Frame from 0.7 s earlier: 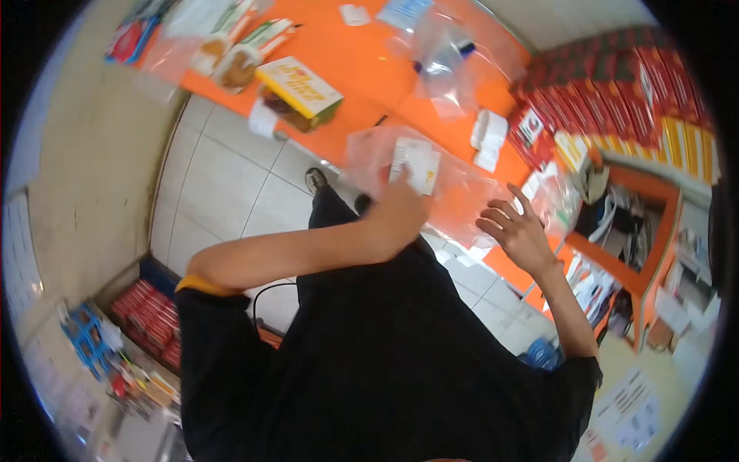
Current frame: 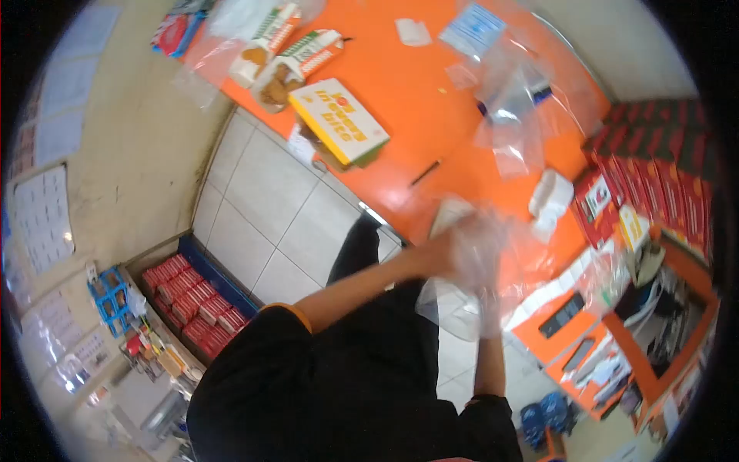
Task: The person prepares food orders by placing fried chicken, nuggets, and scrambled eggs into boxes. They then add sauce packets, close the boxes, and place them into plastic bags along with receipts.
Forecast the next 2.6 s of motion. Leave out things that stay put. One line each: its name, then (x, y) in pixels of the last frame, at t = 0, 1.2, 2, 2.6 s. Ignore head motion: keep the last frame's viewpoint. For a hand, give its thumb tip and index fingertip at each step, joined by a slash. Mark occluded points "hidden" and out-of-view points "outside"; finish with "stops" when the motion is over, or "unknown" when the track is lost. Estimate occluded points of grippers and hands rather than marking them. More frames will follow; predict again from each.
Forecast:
clear plastic bag with attached receipt: (482, 268) (211, 27) (184, 44) (201, 51)
left hand: (474, 266)/(490, 236) (161, 65)/(165, 50) (200, 55)/(200, 49) (201, 58)/(202, 48)
right hand: (467, 262)/(508, 233) (203, 51)/(210, 26) (175, 25)/(179, 18) (179, 8)/(183, 5)

